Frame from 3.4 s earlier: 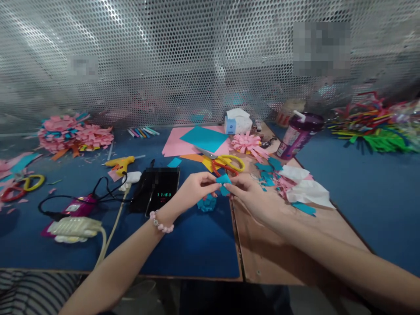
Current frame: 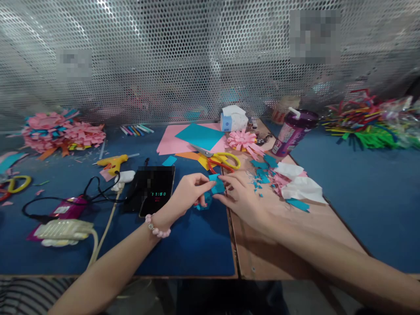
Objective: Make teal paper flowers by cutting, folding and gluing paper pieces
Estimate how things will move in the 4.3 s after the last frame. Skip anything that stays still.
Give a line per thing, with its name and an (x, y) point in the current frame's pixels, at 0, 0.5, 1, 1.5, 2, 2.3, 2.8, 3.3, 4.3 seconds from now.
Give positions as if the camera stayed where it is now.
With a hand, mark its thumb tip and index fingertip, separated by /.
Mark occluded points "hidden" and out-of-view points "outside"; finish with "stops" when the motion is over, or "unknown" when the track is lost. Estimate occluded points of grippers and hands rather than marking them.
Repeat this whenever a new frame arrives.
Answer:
small teal paper piece: (217, 184) (218, 182) (216, 181) (219, 185) (219, 187) (219, 188) (219, 189) (210, 179) (203, 169)
left hand: (217, 182)/(212, 188) (218, 183)/(216, 179) (217, 182)/(215, 172) (215, 178)/(215, 177) (215, 179)/(217, 180) (214, 180)/(219, 177) (214, 188)/(220, 181) (208, 175)/(206, 176) (200, 166)/(200, 166)
right hand: (217, 194)/(219, 178) (218, 191)/(219, 178) (225, 180)/(222, 177) (224, 182)/(228, 190) (224, 181)/(225, 189) (223, 181)/(224, 189) (222, 183)/(223, 190) (225, 253)/(228, 254) (227, 168)/(219, 164)

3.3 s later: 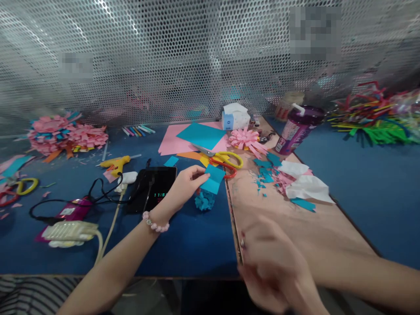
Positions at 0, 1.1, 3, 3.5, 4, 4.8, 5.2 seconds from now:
small teal paper piece: (213, 179) (205, 170) (189, 160) (197, 163) (206, 169) stops
scissors with yellow and red handles: (219, 158) (219, 158) (255, 186) (252, 187) (249, 191) stops
left hand: (210, 175)/(208, 176) (202, 167)/(202, 166) (189, 166)/(190, 147) (192, 168)/(197, 151) (201, 178)/(206, 156) (203, 181)/(209, 157) (204, 182)/(210, 158)
right hand: (228, 256)/(232, 257) (230, 168)/(221, 164) (260, 193)/(262, 198) (255, 194)/(260, 198) (256, 198)/(257, 202) stops

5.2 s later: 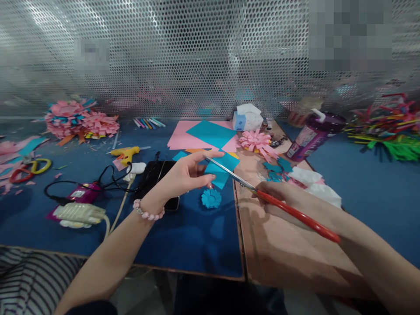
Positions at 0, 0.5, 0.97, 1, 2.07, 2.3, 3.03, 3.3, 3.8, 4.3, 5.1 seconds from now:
small teal paper piece: (222, 169) (221, 169) (221, 168) (221, 168) (220, 168) (220, 168) (222, 170) (222, 169) (215, 163) (219, 167) (224, 171)
scissors with yellow and red handles: (261, 194) (260, 195) (260, 195) (260, 194) (259, 196) (260, 195) (260, 196) (260, 195) (241, 176) (231, 167) (234, 164)
left hand: (217, 179)/(225, 155) (216, 179)/(223, 155) (216, 179)/(223, 153) (216, 179)/(223, 152) (214, 179)/(222, 147) (214, 179)/(221, 147) (214, 180)/(222, 160) (214, 179)/(221, 159) (210, 171)/(215, 149) (209, 179)/(217, 157) (213, 168)/(215, 166)
right hand: (266, 203)/(268, 208) (264, 202)/(268, 209) (262, 200)/(269, 211) (263, 200)/(269, 211) (260, 201)/(273, 211) (262, 201)/(276, 210) (267, 205)/(276, 212) (273, 203)/(278, 211) (243, 180)/(248, 180) (232, 164)/(229, 162) (228, 177)/(229, 175)

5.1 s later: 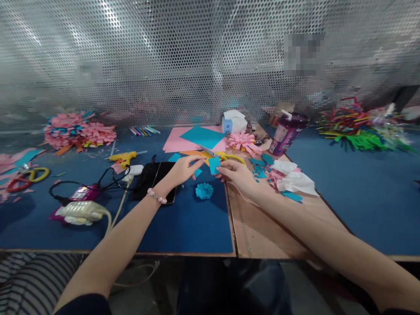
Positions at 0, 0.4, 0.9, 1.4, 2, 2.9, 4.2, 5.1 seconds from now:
small teal paper piece: (214, 164) (216, 173) (216, 175) (218, 174) (217, 181) (222, 176) stops
left hand: (204, 162)/(207, 161) (215, 169)/(213, 174) (215, 168)/(217, 172) (220, 173)/(220, 174) (221, 174)/(220, 175) (222, 179)/(224, 169) (224, 179)/(224, 176) (224, 179)/(225, 176)
right hand: (216, 168)/(218, 168) (221, 169)/(218, 166) (224, 179)/(216, 174) (223, 183)/(216, 178) (221, 179)/(220, 185) (224, 178)/(222, 181) (225, 176)/(225, 179) (225, 176)/(226, 180)

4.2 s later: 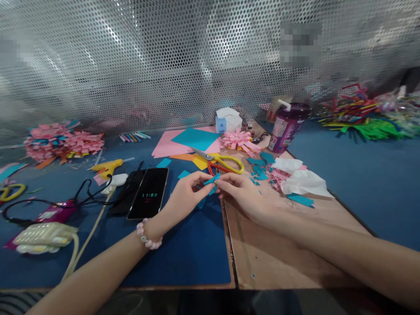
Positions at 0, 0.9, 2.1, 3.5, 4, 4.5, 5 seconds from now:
left hand: (215, 185)/(215, 181) (214, 185)/(216, 181) (213, 184)/(216, 180) (213, 186)/(209, 169) (214, 187)/(210, 171) (213, 187)/(210, 171) (214, 187)/(210, 168)

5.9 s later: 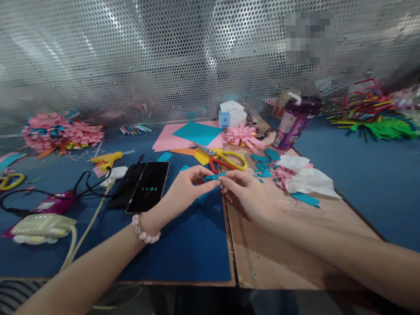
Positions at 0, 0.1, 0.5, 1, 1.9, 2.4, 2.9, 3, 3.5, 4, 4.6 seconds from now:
right hand: (219, 177)/(221, 180) (219, 177)/(221, 181) (221, 177)/(221, 180) (221, 177)/(219, 181) (219, 178)/(219, 180) (223, 176)/(223, 185) (215, 181)/(220, 190) (215, 181)/(218, 190) (210, 188)/(214, 196) (209, 192)/(215, 198) (216, 184)/(218, 196)

